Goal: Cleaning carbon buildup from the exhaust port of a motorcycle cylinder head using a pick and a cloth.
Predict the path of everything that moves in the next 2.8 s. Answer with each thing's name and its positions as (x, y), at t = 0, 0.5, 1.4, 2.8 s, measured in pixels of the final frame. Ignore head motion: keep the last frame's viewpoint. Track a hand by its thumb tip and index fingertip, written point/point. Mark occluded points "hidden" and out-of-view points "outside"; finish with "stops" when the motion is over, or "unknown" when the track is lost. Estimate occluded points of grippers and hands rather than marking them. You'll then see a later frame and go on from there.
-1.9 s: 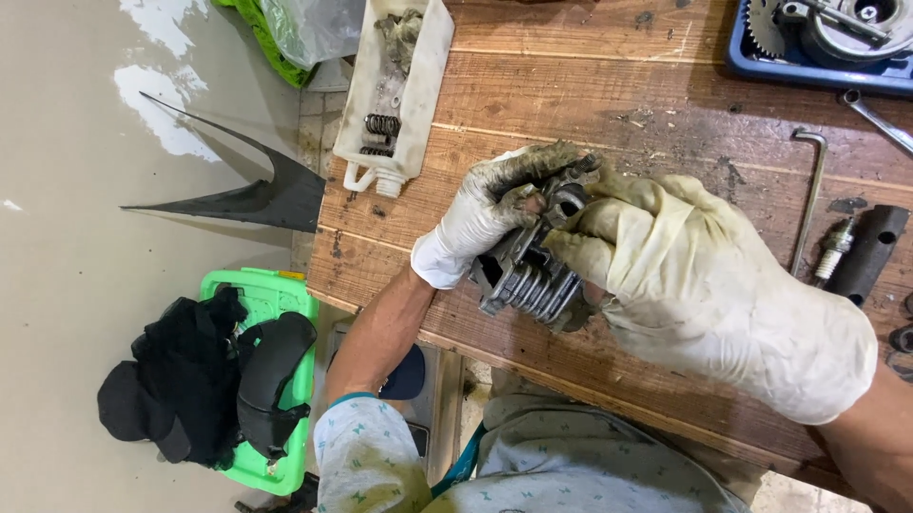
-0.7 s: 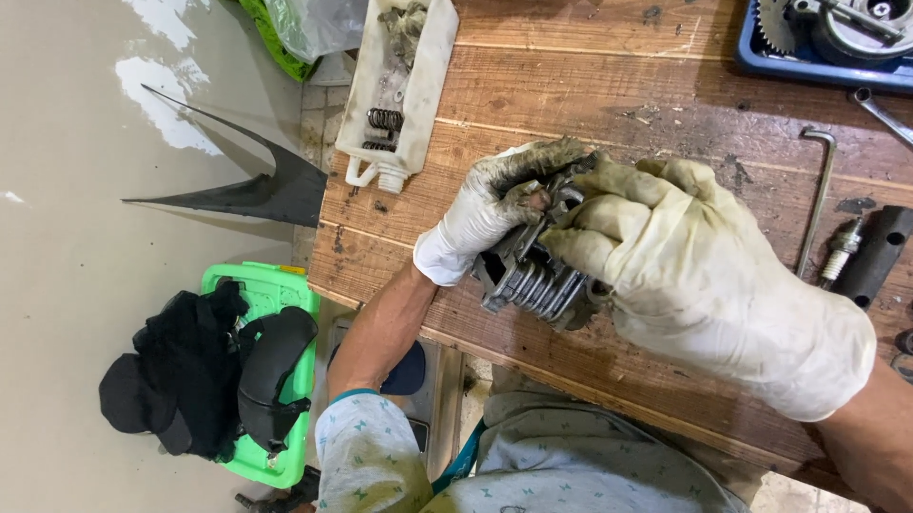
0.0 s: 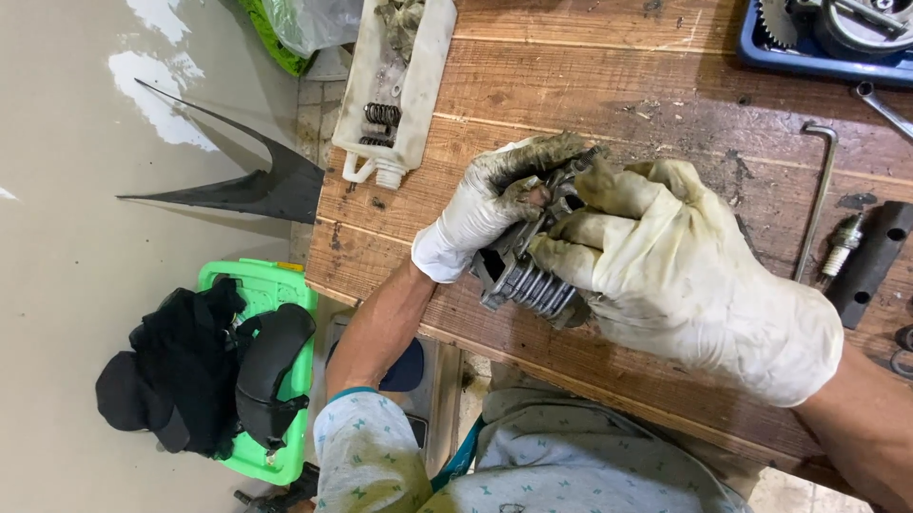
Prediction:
right hand: (657, 175)/(600, 195) (655, 171)/(590, 191) (639, 166)/(676, 183) (604, 249)/(585, 209)

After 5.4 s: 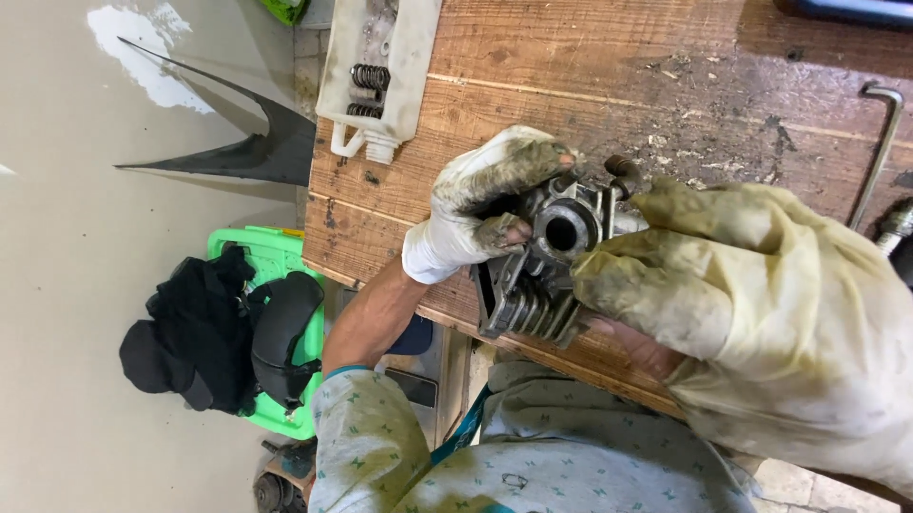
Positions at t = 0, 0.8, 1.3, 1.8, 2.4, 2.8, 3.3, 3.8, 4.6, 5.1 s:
finned metal cylinder head: (549, 264) (551, 268) (534, 268) (533, 267) (520, 261) (514, 260) (521, 256) (526, 255) stops
left hand: (534, 237)/(563, 164) (539, 236)/(567, 168) (515, 232)/(558, 161) (521, 229)/(555, 160) (531, 215)/(548, 157) (530, 214)/(550, 154) (518, 221)/(556, 151) (517, 220)/(553, 148) (525, 206)/(548, 144) (527, 201)/(550, 143)

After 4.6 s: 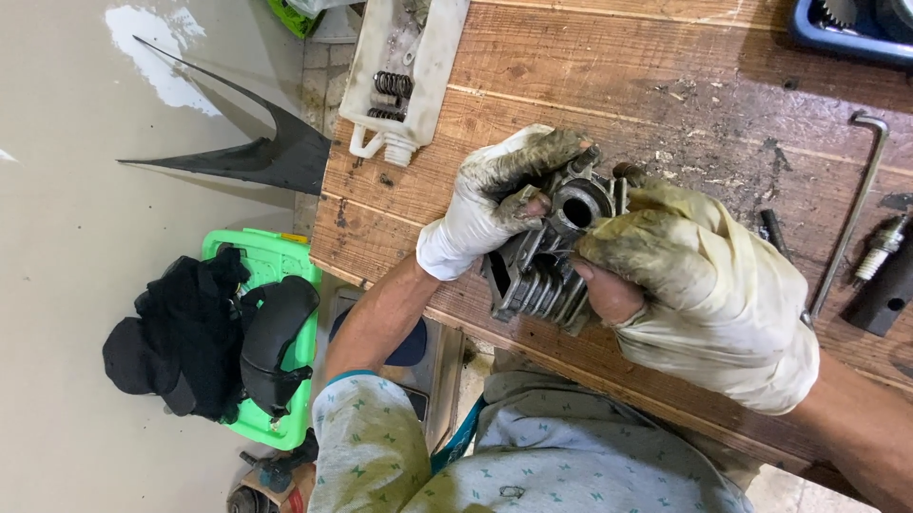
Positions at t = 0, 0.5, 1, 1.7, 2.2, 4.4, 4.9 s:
finned metal cylinder head: (549, 249) (548, 249) (548, 244) (553, 241) stops
left hand: (545, 204)/(567, 149) (548, 199)/(570, 147) (546, 197)/(572, 142) (549, 192)/(573, 140) (551, 179)/(572, 128) (554, 186)/(574, 127) (555, 187)/(580, 122)
right hand: (585, 247)/(599, 240) (582, 258)/(608, 240) (590, 249)/(663, 231) (628, 254)/(637, 220) (639, 240)/(574, 257) (559, 269)/(568, 222) (685, 175)/(654, 204)

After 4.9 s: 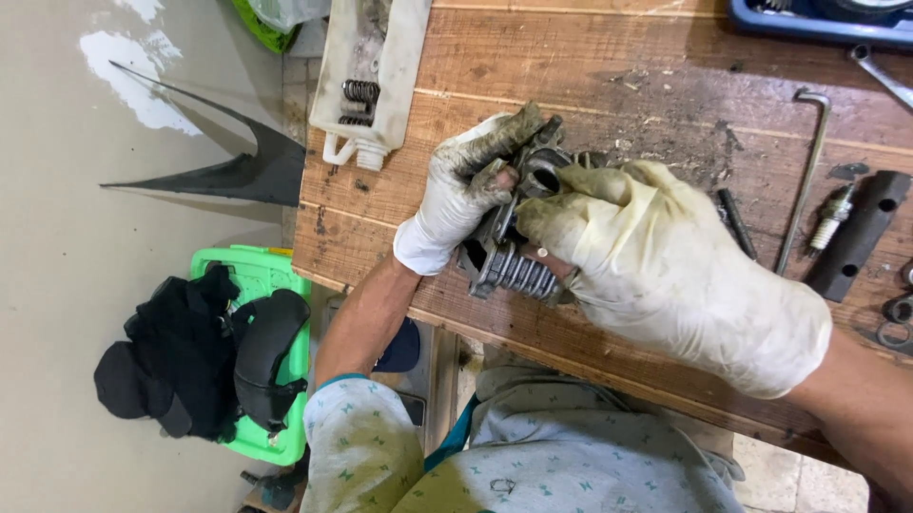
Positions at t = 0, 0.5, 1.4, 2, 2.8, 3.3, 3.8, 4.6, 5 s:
finned metal cylinder head: (514, 225) (515, 226) (477, 199) (458, 196) (460, 196) (470, 200) (517, 217) (538, 211) (539, 214)
thin stick-like pick: (542, 251) (533, 240) hidden hidden hidden hidden (539, 244) (736, 122) (706, 184)
left hand: (513, 176)/(535, 115) (513, 176)/(536, 114) (422, 126)/(488, 109) (427, 111)/(472, 104) (427, 116)/(474, 104) (440, 120)/(484, 104) (501, 161)/(525, 113) (511, 163)/(511, 75) (507, 154)/(535, 98)
right hand: (636, 158)/(606, 187) (546, 251)/(528, 215) (539, 246)/(543, 236) (556, 250)/(545, 237) (553, 247)/(544, 234) (550, 254)/(542, 238) (577, 241)/(543, 245) (663, 155)/(684, 106) (648, 220)/(660, 180)

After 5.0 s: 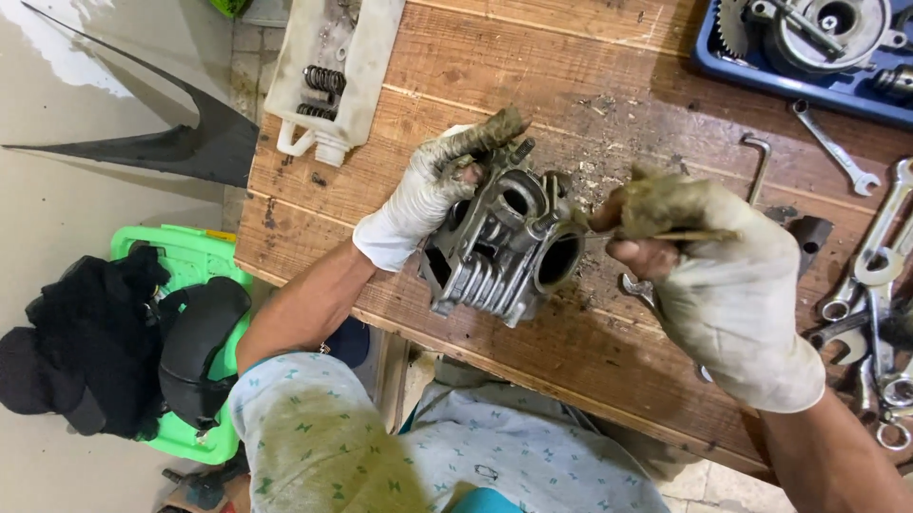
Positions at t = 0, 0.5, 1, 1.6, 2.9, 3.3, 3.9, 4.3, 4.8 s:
thin stick-like pick: (671, 237) (604, 201) (602, 203) hidden (614, 303) (606, 348) (604, 357) (563, 376) (609, 355)
right hand: (614, 263)/(628, 228) (558, 242)/(571, 200) (558, 243)/(569, 214) (568, 250)/(581, 227) (592, 283)/(591, 281) (557, 322)/(562, 306) (568, 321)/(563, 325) (567, 374)/(546, 332) (579, 340)/(563, 298)

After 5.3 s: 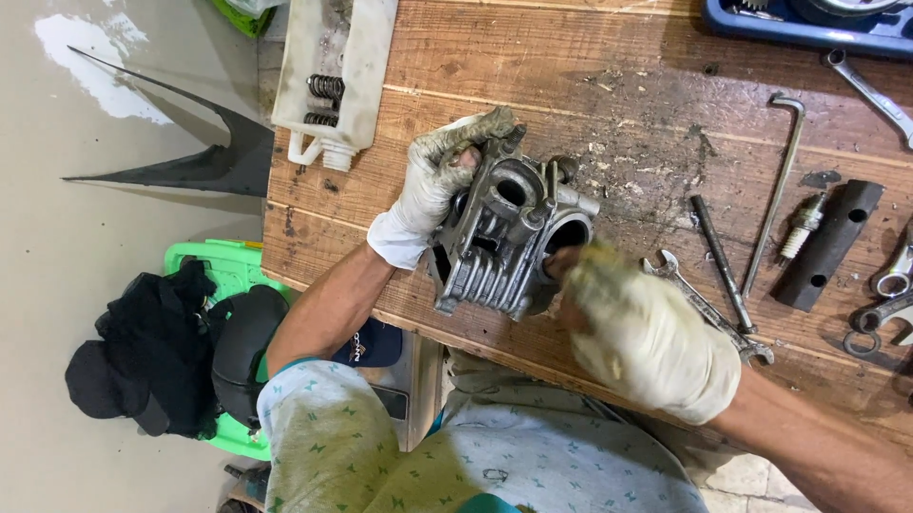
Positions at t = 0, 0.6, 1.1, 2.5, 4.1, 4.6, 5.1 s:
thin stick-like pick: (599, 336) (626, 331) (627, 333) (624, 334) (613, 309) (604, 335) (627, 285)
right hand: (573, 302)/(565, 297) (578, 304)/(567, 292) (581, 301)/(586, 278) (573, 306)/(572, 287) (638, 241)/(576, 248) (640, 295)/(594, 298) (599, 259)/(578, 220)

